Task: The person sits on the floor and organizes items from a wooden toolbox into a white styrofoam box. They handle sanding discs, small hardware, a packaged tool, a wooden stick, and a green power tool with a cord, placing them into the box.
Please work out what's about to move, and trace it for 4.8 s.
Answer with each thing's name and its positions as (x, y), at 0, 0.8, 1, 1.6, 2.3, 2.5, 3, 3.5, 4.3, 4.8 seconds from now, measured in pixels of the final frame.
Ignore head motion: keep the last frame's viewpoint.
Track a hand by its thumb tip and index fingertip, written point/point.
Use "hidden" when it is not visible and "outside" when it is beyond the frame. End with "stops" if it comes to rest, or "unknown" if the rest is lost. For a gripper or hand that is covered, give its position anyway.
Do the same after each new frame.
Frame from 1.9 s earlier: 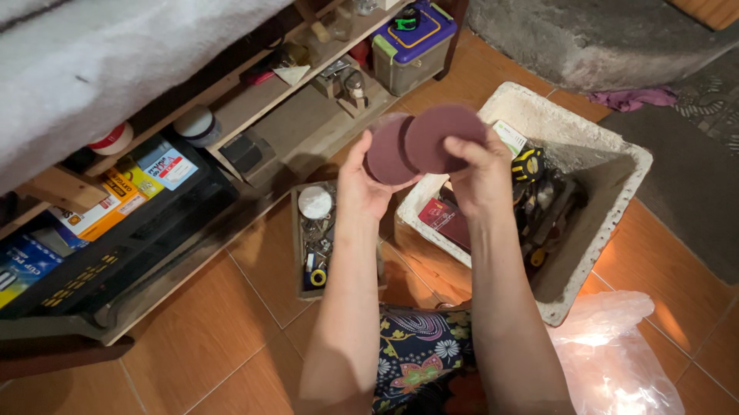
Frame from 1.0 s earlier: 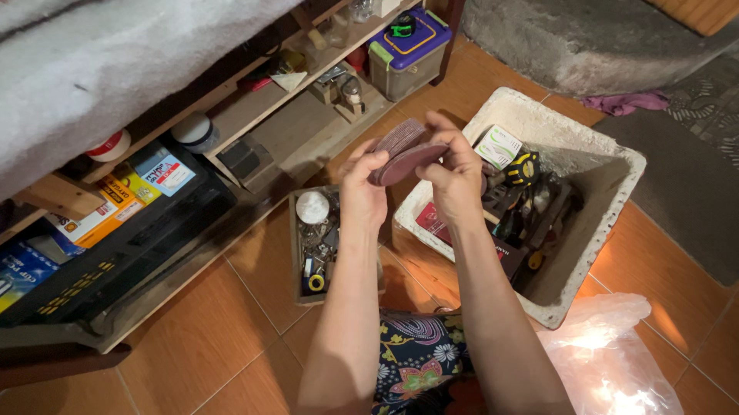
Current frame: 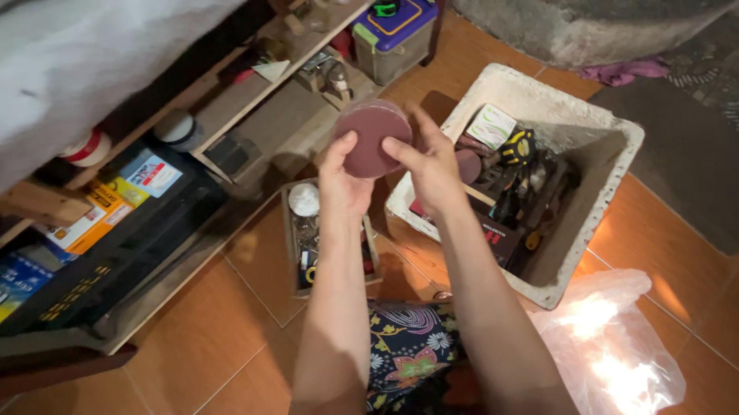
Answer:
stack of maroon sanding discs: (373, 138) (353, 157) (345, 157) (356, 156) (351, 154) (343, 152) (349, 137) (342, 143) (360, 138) (368, 131)
small batch of white-backed sanding discs: (466, 165) (466, 165) (466, 165) (466, 165) (466, 165) (466, 165) (466, 165) (451, 172) (454, 168) (458, 160)
left hand: (348, 136)/(357, 116) (322, 128)/(346, 132) (321, 134)/(342, 130) (326, 141)/(347, 126) (327, 136)/(345, 124) (312, 127)/(344, 128) (308, 117)/(360, 97) (309, 122)/(358, 103) (327, 118)/(375, 96) (333, 112)/(378, 89)
right hand: (389, 143)/(400, 110) (353, 179)/(363, 153) (359, 167)/(355, 148) (397, 138)/(386, 136) (373, 158)/(370, 141) (363, 155)/(363, 140) (460, 163)/(469, 160) (457, 174)/(482, 168) (456, 178)/(469, 178) (462, 173)/(474, 161)

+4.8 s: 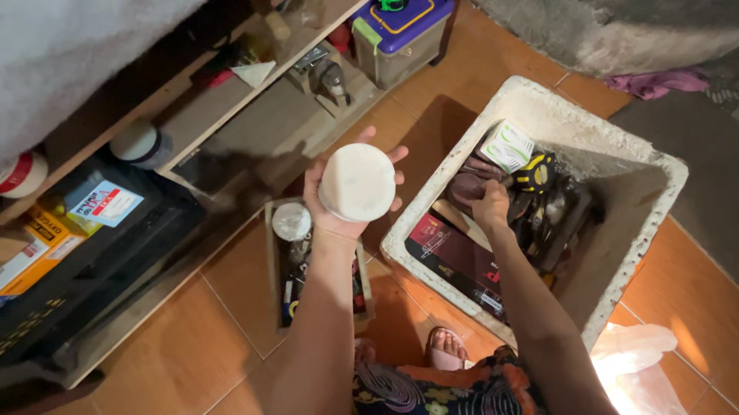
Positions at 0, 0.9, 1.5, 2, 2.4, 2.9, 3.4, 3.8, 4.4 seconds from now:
stack of maroon sanding discs: (358, 182) (377, 319) (350, 295) (355, 292) (378, 271) (365, 264) (365, 258) (373, 273) (370, 278)
small batch of white-backed sanding discs: (468, 191) outside hidden hidden hidden hidden hidden hidden hidden
left hand: (314, 160)/(371, 129) (304, 302)/(411, 225) (310, 256)/(344, 234) (300, 258)/(357, 244) (321, 246)/(345, 237) (315, 241)/(334, 227) (311, 246)/(345, 228) (320, 250)/(335, 238) (311, 254)/(326, 241)
right hand: (471, 197)/(485, 185) (557, 365)/(555, 409) (361, 345)/(375, 335) (372, 340)/(380, 281) (405, 275)/(401, 234) (392, 267)/(396, 231) (425, 251)/(401, 233) (362, 286)/(393, 254) (361, 301)/(384, 256)

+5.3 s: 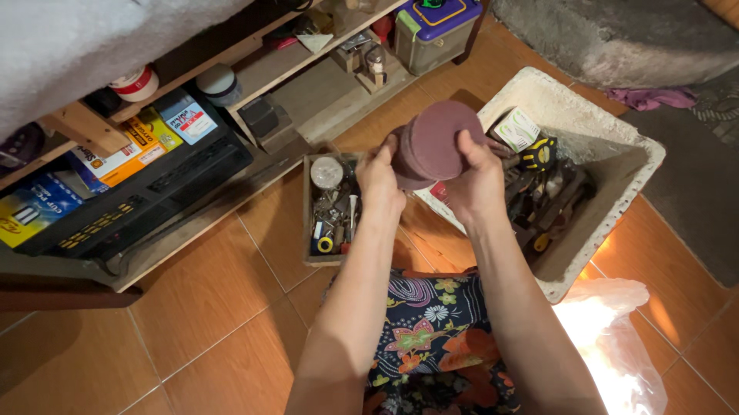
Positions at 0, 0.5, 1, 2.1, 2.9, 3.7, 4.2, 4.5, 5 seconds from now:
stack of maroon sanding discs: (439, 143) (432, 152) (433, 151) (464, 149) (414, 185) (481, 179) (487, 162) (485, 153) (495, 141)
sanding discs in clear plastic bag: (327, 173) (327, 173) (327, 173) (320, 177) (433, 120) (433, 131) (398, 128) (408, 129) (447, 150)
left hand: (388, 138)/(388, 142) (389, 125)/(402, 138) (427, 134)/(410, 136) (315, 171)/(314, 175) (437, 90)/(435, 95) (404, 120)/(412, 113) (359, 118)/(378, 108) (371, 116)/(396, 106) (409, 117)/(432, 115)
right hand: (464, 133)/(453, 119) (437, 149)/(447, 123) (450, 139)/(447, 128) (484, 133)/(478, 128) (422, 170)/(418, 146) (522, 157)/(499, 139) (531, 152)/(518, 134) (517, 143)/(518, 135) (502, 142)/(509, 132)

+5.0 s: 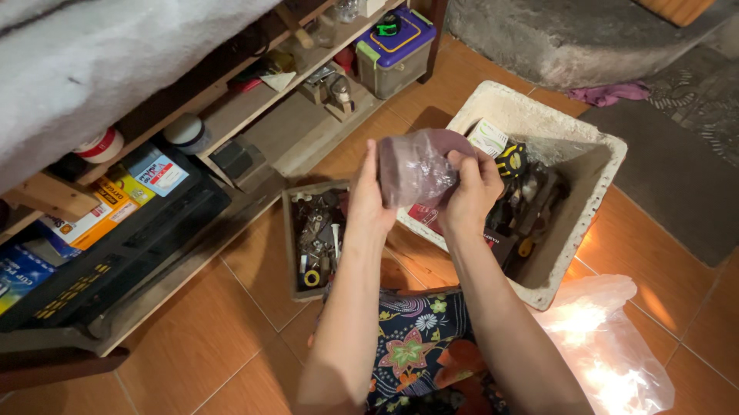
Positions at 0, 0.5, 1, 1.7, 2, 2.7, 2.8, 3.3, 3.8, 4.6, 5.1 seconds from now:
stack of maroon sanding discs: (453, 156) (442, 166) (461, 161) (426, 160) (407, 161) (394, 163) (399, 162) (411, 148) (407, 148) (406, 146) (415, 163)
sanding discs in clear plastic bag: (410, 169) (397, 173) (376, 165) (382, 179) (384, 180) (374, 176) (377, 173) (387, 154) (384, 155) (403, 154) (415, 169)
left hand: (368, 144)/(390, 139) (370, 146)/(390, 157) (336, 145)/(371, 138) (358, 147)/(385, 150) (366, 148)/(393, 149) (363, 146)/(393, 144) (364, 147)/(394, 142) (366, 146)/(395, 139) (357, 146)/(384, 139) (392, 158)/(398, 147) (398, 148)/(395, 145)
right hand: (458, 156)/(464, 145) (448, 154)/(473, 141) (480, 154)/(480, 142) (421, 168)/(466, 133) (399, 181)/(418, 142) (380, 202)/(418, 156) (379, 194)/(420, 156) (380, 181)/(434, 141) (384, 174)/(427, 124) (439, 149)/(418, 140) (451, 142)/(430, 145)

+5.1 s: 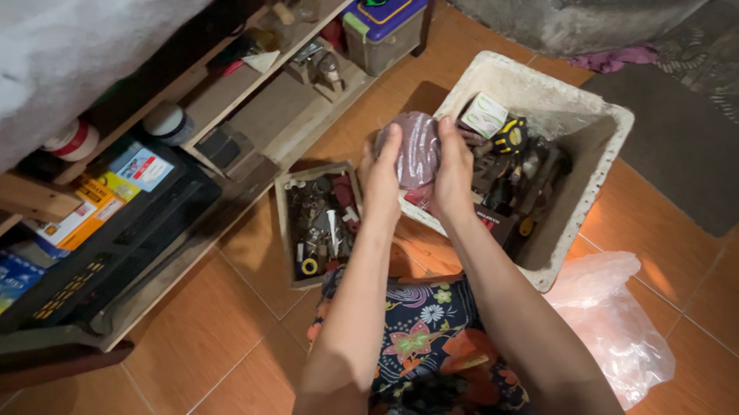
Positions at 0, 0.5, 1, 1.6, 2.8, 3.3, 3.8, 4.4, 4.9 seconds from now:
stack of maroon sanding discs: (413, 144) (415, 141) (489, 157) (457, 162) (443, 160) (443, 160) (443, 160) (443, 160) hidden
sanding discs in clear plastic bag: (413, 150) (416, 145) (489, 155) (457, 160) (442, 159) (442, 159) (442, 159) (442, 159) hidden
wooden tray of small hardware: (322, 225) (322, 225) (322, 225) (322, 225) (322, 225) (325, 231) (323, 241) (275, 174) (417, 168)
left hand: (395, 128)/(392, 123) (404, 125)/(366, 119) (422, 186)/(401, 166) (407, 202)/(397, 174) (311, 214)/(306, 213) (293, 266)/(294, 267) (302, 285)/(303, 282) (267, 245)/(266, 246) (378, 223)/(372, 218)
right hand: (452, 119)/(429, 123) (426, 142)/(425, 126) (502, 146)/(505, 142) (463, 156)/(477, 155) (392, 197)/(399, 181) (392, 205)/(398, 188) (392, 204)/(399, 190) (409, 190)/(410, 180) (469, 196)/(463, 176)

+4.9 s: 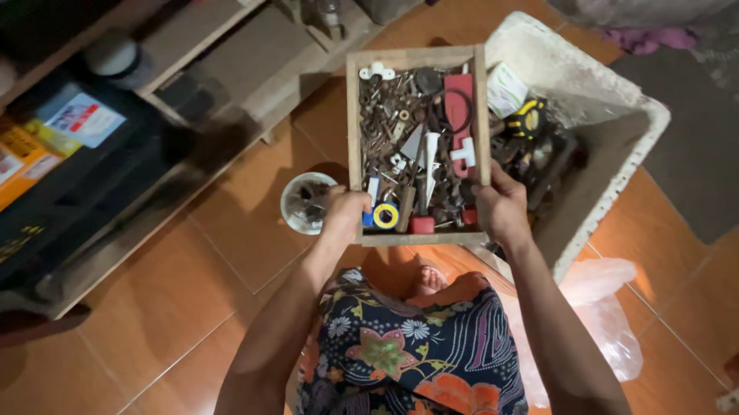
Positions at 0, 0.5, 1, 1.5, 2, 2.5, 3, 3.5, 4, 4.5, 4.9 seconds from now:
wooden tray of small hardware: (418, 145) (424, 146) (435, 142) stops
red plastic scraper: (460, 115) (460, 115) (460, 115) (460, 115) (460, 115) (477, 104) (476, 96) (394, 107) (380, 111) stops
black rubber ring: (453, 111) (453, 111) (453, 111) (475, 91) hidden hidden hidden hidden hidden hidden hidden
left hand: (366, 202)/(359, 196) (371, 200)/(368, 190) (385, 93)/(384, 82) (369, 104)/(379, 92) (358, 98)/(368, 90) (384, 95)/(394, 91) (434, 123)/(428, 94) (393, 124)/(392, 116) (376, 125)/(376, 121) (373, 122)/(372, 123) (368, 126)/(368, 125)
right hand: (474, 185)/(470, 159) (487, 180)/(481, 168) (478, 132)/(468, 116) (485, 119)/(480, 115) (421, 136)/(420, 117) (474, 90)/(468, 73) (482, 89)/(471, 75) (428, 179)/(412, 170) (399, 217)/(399, 208) (385, 203)/(390, 189) (382, 196)/(392, 180)

